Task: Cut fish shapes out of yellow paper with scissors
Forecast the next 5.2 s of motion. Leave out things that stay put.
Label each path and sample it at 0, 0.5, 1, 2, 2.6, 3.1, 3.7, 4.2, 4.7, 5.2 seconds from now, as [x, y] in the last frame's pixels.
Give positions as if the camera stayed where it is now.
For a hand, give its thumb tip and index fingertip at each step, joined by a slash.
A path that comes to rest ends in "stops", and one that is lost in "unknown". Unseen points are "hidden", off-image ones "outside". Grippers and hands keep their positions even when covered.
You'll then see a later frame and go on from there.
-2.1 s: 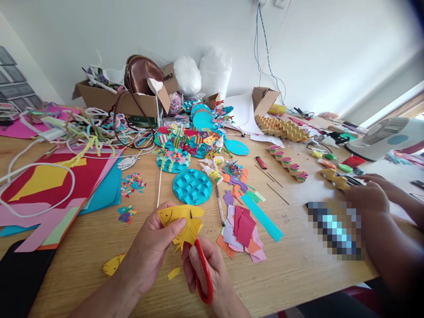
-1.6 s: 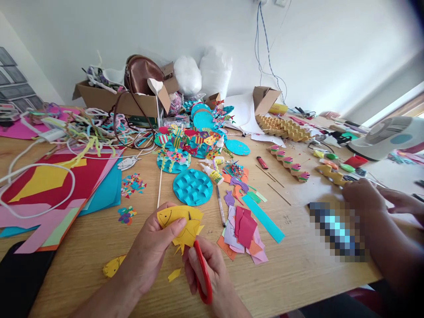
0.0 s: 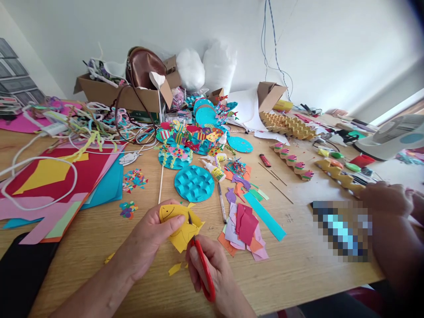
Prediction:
yellow paper piece with drawn fish: [180, 223] [180, 227] [178, 228] [173, 225] [171, 224] [173, 226] [174, 226] [174, 230] [172, 232] [171, 236]
left hand: [188, 216]/[186, 218] [191, 218]/[185, 222] [190, 219]/[186, 224] [185, 218]/[183, 223] [184, 219]/[182, 223] [187, 223]/[187, 224] [187, 224]/[185, 226] [190, 227]/[188, 228] [184, 220]/[179, 227] [187, 223]/[185, 228]
right hand: [190, 241]/[191, 267] [191, 243]/[190, 266] [192, 247]/[194, 269] [187, 249]/[199, 274] [186, 255]/[204, 273] [188, 252]/[199, 273] [184, 253]/[200, 273] stops

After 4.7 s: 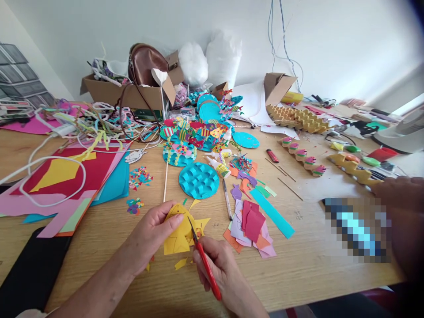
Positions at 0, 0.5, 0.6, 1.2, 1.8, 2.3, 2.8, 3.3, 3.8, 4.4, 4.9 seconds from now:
yellow paper piece with drawn fish: [177, 228] [176, 232] [176, 232] [176, 235] [175, 236] [175, 238] [177, 242] [178, 247] [175, 247] [173, 249] [178, 232]
left hand: [188, 216]/[183, 224] [191, 220]/[189, 224] [191, 220]/[189, 224] [193, 224]/[192, 228] [189, 220]/[189, 227] [192, 222]/[190, 228] [192, 223]/[190, 232] [193, 228]/[190, 236] [195, 230]/[192, 238] [191, 233]/[193, 238] [187, 217]/[186, 222]
right hand: [187, 249]/[204, 269] [189, 249]/[205, 271] [189, 248]/[205, 270] [191, 247]/[206, 269] [190, 250]/[208, 268] [191, 248]/[207, 268] [190, 250]/[205, 270] [192, 251]/[207, 271] [192, 251]/[207, 271] [195, 254]/[211, 272] [196, 246]/[210, 266]

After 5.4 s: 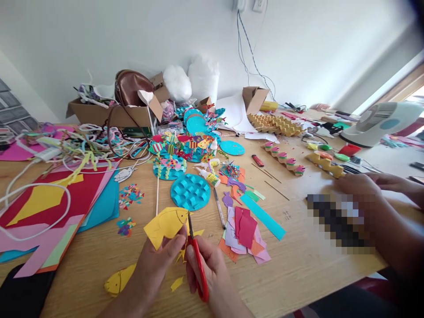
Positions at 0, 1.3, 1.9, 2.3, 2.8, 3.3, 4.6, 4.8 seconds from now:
red-handled scissors: [195, 247] [197, 249] [198, 249] [197, 250] [198, 252] [197, 253] stops
yellow paper piece with drawn fish: [166, 225] [172, 222] [171, 223] [171, 223] [169, 220] stops
left hand: [184, 232]/[182, 228] [186, 220]/[184, 220] [186, 221]/[184, 221] [186, 222]/[183, 222] [186, 222]/[183, 225] [182, 220]/[179, 224] [187, 225]/[184, 228] [187, 225]/[184, 229]
right hand: [188, 240]/[185, 263] [191, 245]/[188, 266] [191, 245]/[190, 267] [189, 244]/[190, 268] [186, 247]/[195, 272] [186, 250]/[197, 275] [185, 255]/[195, 276] [184, 255]/[195, 277]

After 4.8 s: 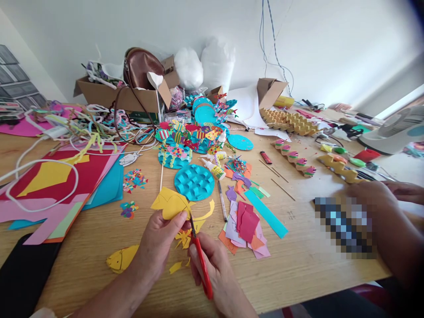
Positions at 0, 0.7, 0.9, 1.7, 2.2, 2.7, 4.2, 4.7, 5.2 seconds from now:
red-handled scissors: [197, 244] [196, 244] [196, 245] [192, 247] [190, 246] [189, 246] stops
yellow paper piece with drawn fish: [171, 204] [171, 206] [171, 208] [165, 209] [164, 210] [163, 210] [162, 208] [164, 211] [164, 211]
left hand: [191, 213]/[187, 216] [189, 216]/[188, 222] [190, 218]/[189, 223] [180, 215]/[180, 225] [180, 215]/[181, 222] [180, 216]/[181, 221] [177, 216]/[179, 220] [177, 218]/[176, 227] [178, 217]/[176, 226]
right hand: [186, 242]/[195, 264] [186, 243]/[195, 267] [187, 242]/[195, 267] [180, 247]/[191, 269] [179, 244]/[189, 265] [180, 246]/[189, 263] [179, 248]/[192, 264] [179, 244]/[186, 262] [178, 246]/[191, 261]

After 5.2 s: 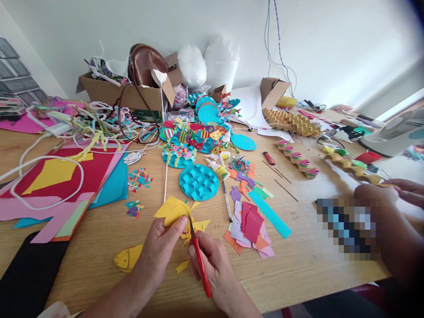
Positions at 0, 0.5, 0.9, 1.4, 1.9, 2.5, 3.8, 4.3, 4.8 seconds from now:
red-handled scissors: [195, 245] [196, 245] [196, 247] [197, 247] [196, 248] [196, 248] [197, 250] [198, 251] [197, 254]
yellow paper piece with drawn fish: [172, 211] [172, 211] [172, 209] [174, 214] [174, 214] [175, 215] [176, 217] stops
left hand: [186, 217]/[184, 227] [187, 219]/[185, 225] [183, 215]/[181, 223] [188, 220]/[188, 226] [188, 220]/[186, 228] [186, 221]/[188, 226] [186, 221]/[190, 230] [188, 222]/[194, 224] [188, 224]/[194, 224]
right hand: [186, 246]/[200, 261] [187, 246]/[200, 264] [187, 246]/[200, 265] [187, 249]/[199, 266] [188, 248]/[201, 266] [187, 249]/[199, 267] [187, 248]/[198, 270] [189, 249]/[199, 272] [188, 253]/[201, 274]

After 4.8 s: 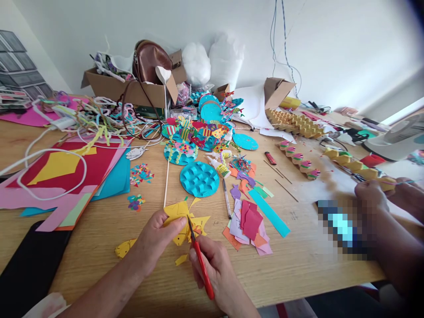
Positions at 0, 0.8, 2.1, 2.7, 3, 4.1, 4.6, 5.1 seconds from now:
red-handled scissors: [197, 247] [196, 249] [197, 251] [199, 254] [200, 252] [201, 254] stops
yellow paper piece with drawn fish: [177, 214] [177, 215] [179, 218] [178, 219] [182, 216] [184, 219] stops
left hand: [188, 218]/[194, 218] [188, 224]/[196, 223] [190, 225]/[197, 222] [187, 227]/[196, 224] [187, 222]/[195, 220] [191, 224]/[195, 227] [190, 225]/[197, 227] [188, 228]/[199, 226]
right hand: [188, 246]/[200, 267] [187, 250]/[200, 269] [189, 251]/[203, 272] [191, 254]/[208, 271] [190, 252]/[205, 272] [191, 252]/[202, 271] [190, 255]/[207, 273] [189, 256]/[209, 275]

